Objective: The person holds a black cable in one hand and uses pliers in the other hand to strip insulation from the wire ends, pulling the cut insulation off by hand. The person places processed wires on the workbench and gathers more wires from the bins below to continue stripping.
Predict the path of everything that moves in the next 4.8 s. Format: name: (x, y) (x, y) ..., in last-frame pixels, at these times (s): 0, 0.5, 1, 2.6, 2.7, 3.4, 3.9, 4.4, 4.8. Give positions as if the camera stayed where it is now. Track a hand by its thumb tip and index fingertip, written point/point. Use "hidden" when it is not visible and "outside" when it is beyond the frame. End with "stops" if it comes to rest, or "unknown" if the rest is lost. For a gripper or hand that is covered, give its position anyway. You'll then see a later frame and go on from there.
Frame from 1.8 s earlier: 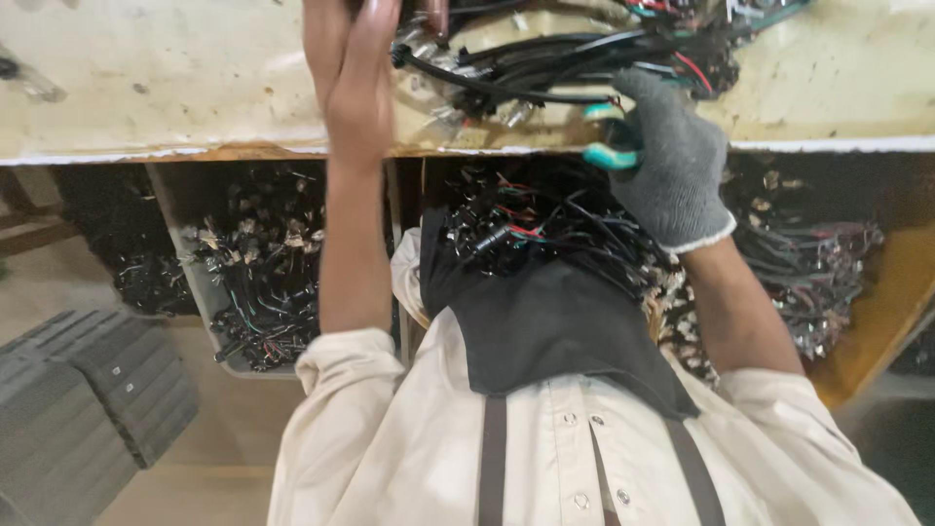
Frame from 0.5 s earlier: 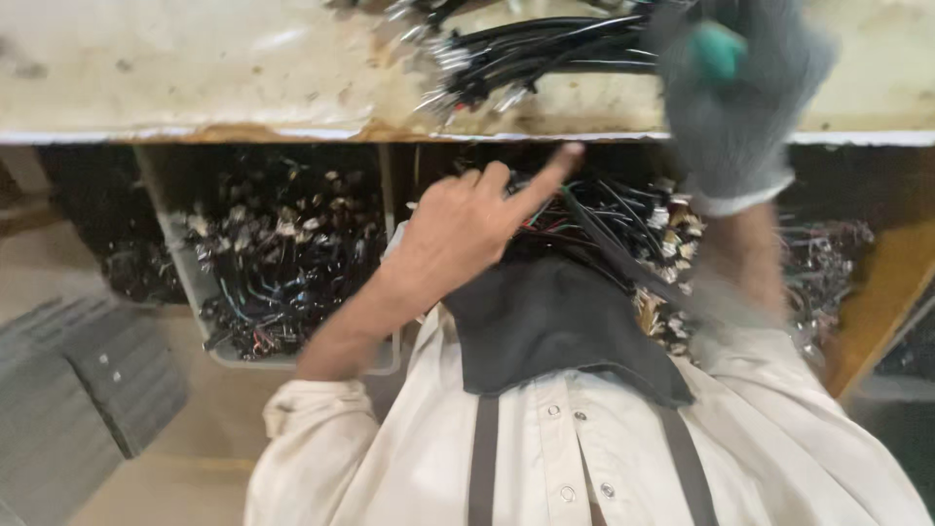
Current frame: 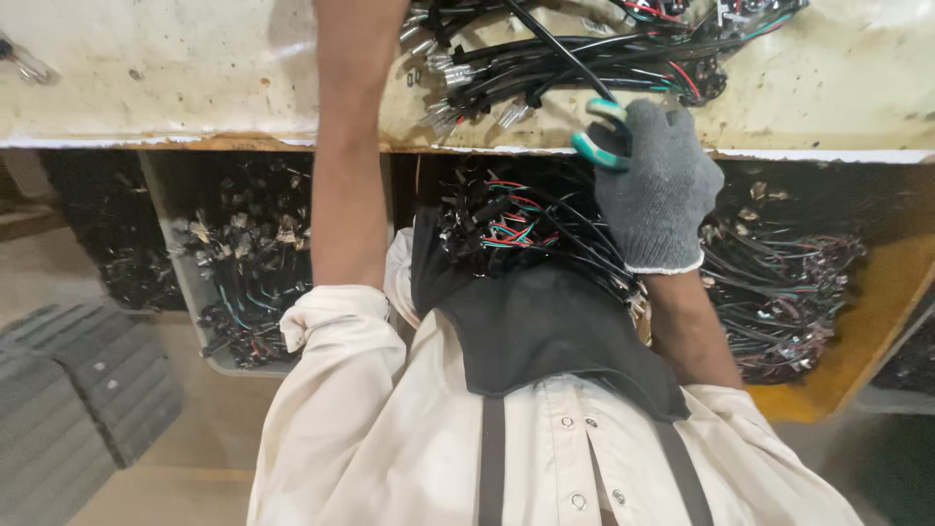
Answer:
teal-handled pliers: (603, 133) (652, 127) (635, 184) (611, 152) (603, 150) (618, 172) (737, 119) (690, 111) (687, 115)
black cable with colored wires: (555, 47) (573, 40) (519, 87) hidden hidden hidden hidden hidden hidden
black cable with colored wires: hidden hidden hidden (502, 93) (498, 96) (470, 90) (457, 154) hidden hidden
black switch housing: hidden (353, 31) (534, 210) hidden hidden hidden hidden hidden hidden
black switch housing: hidden hidden hidden (317, 23) (317, 23) (526, 200) (535, 247) hidden hidden
right hand: (592, 136)/(627, 118) (633, 122)/(658, 76) (567, 183)/(591, 172) (624, 138)/(630, 126) (622, 141)/(628, 130) (559, 187)/(568, 184) (601, 146)/(616, 123) (667, 111)/(699, 85) (658, 113)/(699, 78)

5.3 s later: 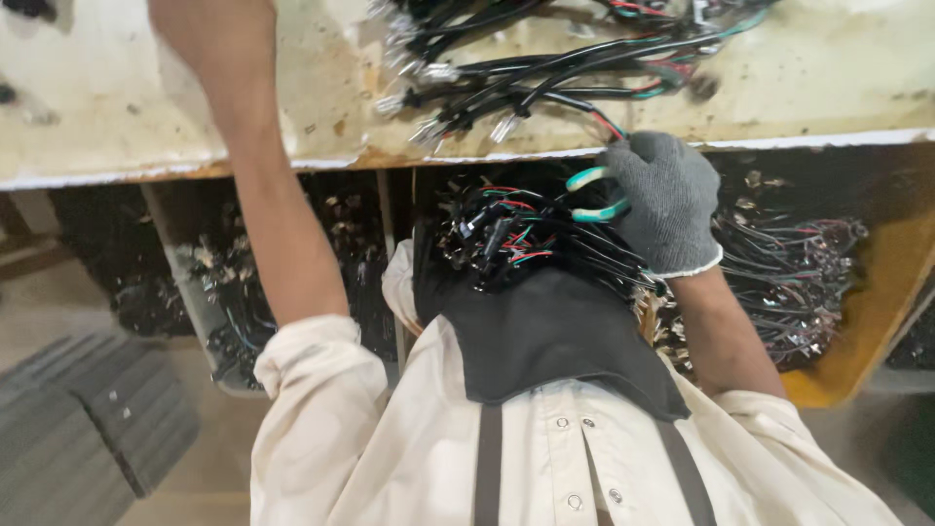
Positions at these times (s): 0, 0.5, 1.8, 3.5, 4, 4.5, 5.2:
teal-handled pliers: (599, 194) (581, 144) (763, 214) hidden hidden hidden (566, 181)
black cable with colored wires: (541, 96) (574, 67) (517, 134) hidden hidden hidden hidden
black switch housing: hidden hidden hidden hidden hidden outside (456, 207)
right hand: (616, 185)/(614, 163) (589, 147)/(593, 113) (608, 192)/(615, 174) outside outside outside (602, 168)/(594, 134)

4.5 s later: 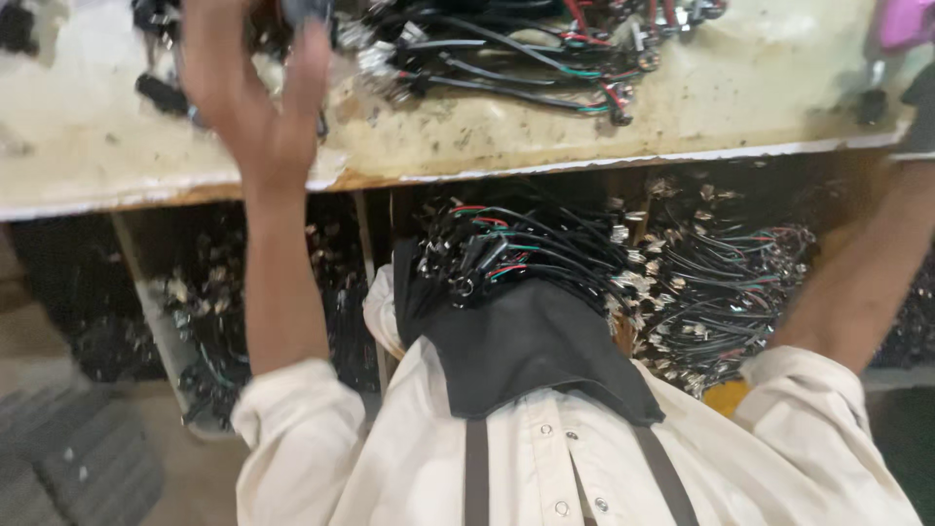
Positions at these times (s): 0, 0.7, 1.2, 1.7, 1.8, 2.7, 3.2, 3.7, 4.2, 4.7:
teal-handled pliers: hidden (539, 193) (543, 174) (534, 252) (545, 244) (846, 214) (701, 131) (630, 59) (548, 172) (623, 231)
black cable with colored wires: hidden (478, 88) (476, 94) (445, 133) (428, 146) (463, 196) (522, 220) (564, 246) hidden hidden
black cable with colored wires: hidden hidden hidden hidden hidden hidden hidden hidden (501, 79) (477, 88)
black switch housing: (304, 15) (436, 223) (457, 187) (494, 202) (500, 205) (521, 232) (538, 247) (483, 230) hidden hidden
black switch housing: hidden (311, 103) (311, 103) (311, 103) (311, 103) (311, 103) (311, 103) (311, 103) (290, 115) (500, 215)
left hand: (359, 104)/(334, 61) (441, 203)/(449, 208) (481, 187)/(481, 169) (516, 201)/(527, 192) (517, 200)/(529, 192) (545, 240)/(555, 214) (559, 266)/(552, 186) (488, 280)/(520, 231) (325, 111)/(293, 88) (511, 226)/(523, 191)
right hand: (899, 31)/(907, 5) (571, 181)/(561, 149) (563, 161)/(558, 137) (541, 220)/(530, 197) (538, 235)/(528, 207) (695, 224)/(679, 228) (636, 183)/(637, 173) (634, 72)/(645, 42) (557, 176)/(562, 158) (558, 206)/(566, 193)

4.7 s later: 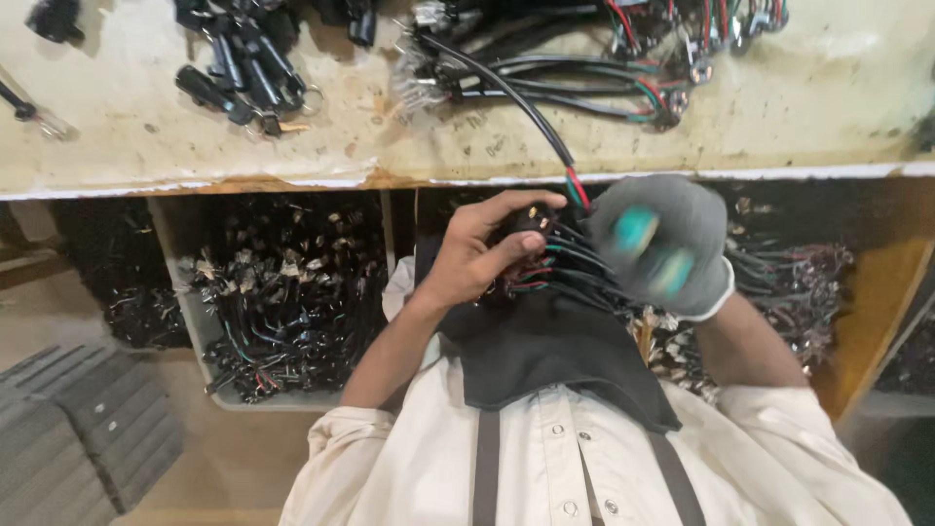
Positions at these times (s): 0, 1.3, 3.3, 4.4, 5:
teal-handled pliers: (650, 248) (713, 159) (602, 148) (723, 230) (611, 85)
black cable with colored wires: (511, 94) (495, 133) hidden hidden hidden
black cable with colored wires: hidden hidden (535, 94) (491, 159) (583, 282)
black switch housing: (526, 226) (522, 258) hidden hidden hidden
black switch housing: hidden hidden hidden (517, 245) (505, 267)
left hand: (536, 236)/(550, 201) (541, 279)/(538, 221) outside (538, 246)/(545, 223) (501, 257)/(512, 231)
right hand: (585, 217)/(595, 206) (649, 198)/(642, 218) (616, 150)/(629, 122) (600, 199)/(597, 198) (621, 110)/(615, 66)

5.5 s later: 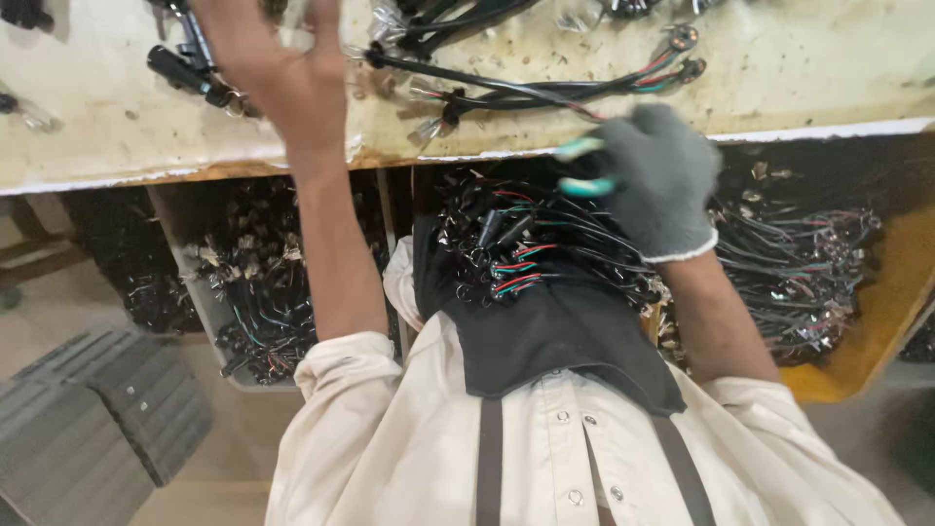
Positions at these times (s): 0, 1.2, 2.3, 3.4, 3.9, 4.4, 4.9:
teal-handled pliers: (589, 168) (795, 204) (597, 171) (788, 73) (579, 280) (575, 260) (818, 224)
black cable with colored wires: (489, 82) (480, 139) hidden hidden hidden hidden hidden
black cable with colored wires: (555, 88) (555, 88) (530, 65) (558, 29) (507, 69) (489, 105) (502, 134)
black switch housing: hidden hidden hidden (295, 23) (529, 206) (526, 215) (537, 241)
right hand: (604, 153)/(614, 134) (608, 194)/(619, 173) (624, 124)/(631, 106) (707, 85)/(739, 58) (566, 219)/(556, 206) (560, 240)/(561, 208) (645, 209)/(641, 199)

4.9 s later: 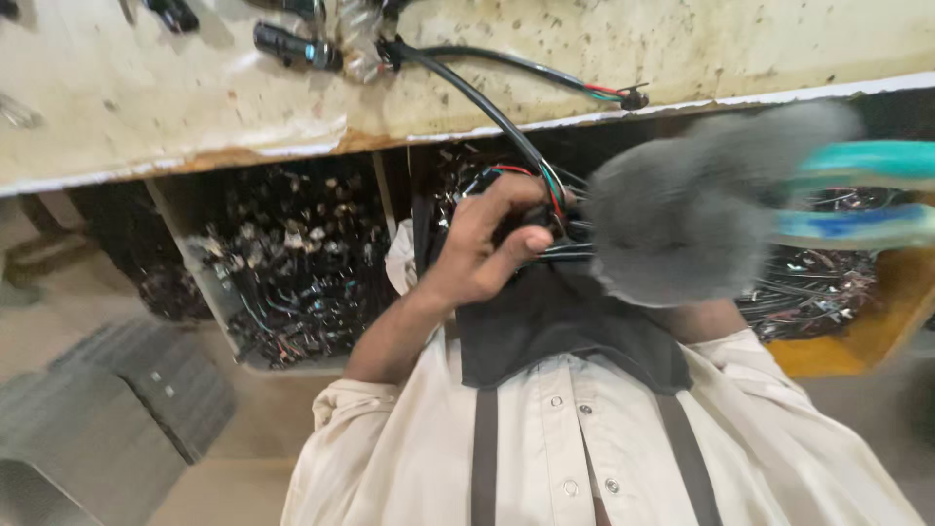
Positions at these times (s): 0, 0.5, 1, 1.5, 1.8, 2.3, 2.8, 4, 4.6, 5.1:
teal-handled pliers: (825, 196) (608, 124) (605, 126) (622, 56) (633, 219) (797, 226) outside (612, 201) (667, 191) (569, 250)
black cable with colored wires: (489, 110) (595, 255) hidden hidden hidden hidden hidden hidden hidden hidden
black cable with colored wires: (519, 63) (501, 53) (504, 48) (526, 3) (493, 79) (462, 146) (607, 252) hidden hidden hidden
black cable with colored wires: hidden hidden hidden hidden hidden hidden hidden (512, 55) (510, 31) (504, 52)
black switch housing: (529, 222) (501, 228) hidden hidden hidden hidden hidden hidden hidden hidden
black switch housing: (292, 44) (292, 44) (245, 121) (527, 176) (540, 190) (544, 215) (508, 198) hidden hidden hidden
black switch housing: hidden hidden hidden hidden hidden hidden hidden (493, 168) (528, 184) (531, 194)
left hand: (541, 226)/(542, 195) (464, 199)/(471, 153) (287, 114)/(217, 92) (543, 202)/(555, 164) (546, 207)/(558, 164) (558, 234)/(558, 188) (499, 239)/(518, 174) (519, 190)/(519, 143) (543, 209)/(541, 159) (559, 208)/(565, 161)
right hand: (640, 185)/(636, 174) (639, 110)/(625, 78) (603, 103)/(621, 86) (618, 68)/(654, 28) (605, 172)/(606, 151) (622, 185)/(627, 181) outside (563, 175)/(572, 168) (600, 167)/(610, 148) (559, 218)/(559, 202)

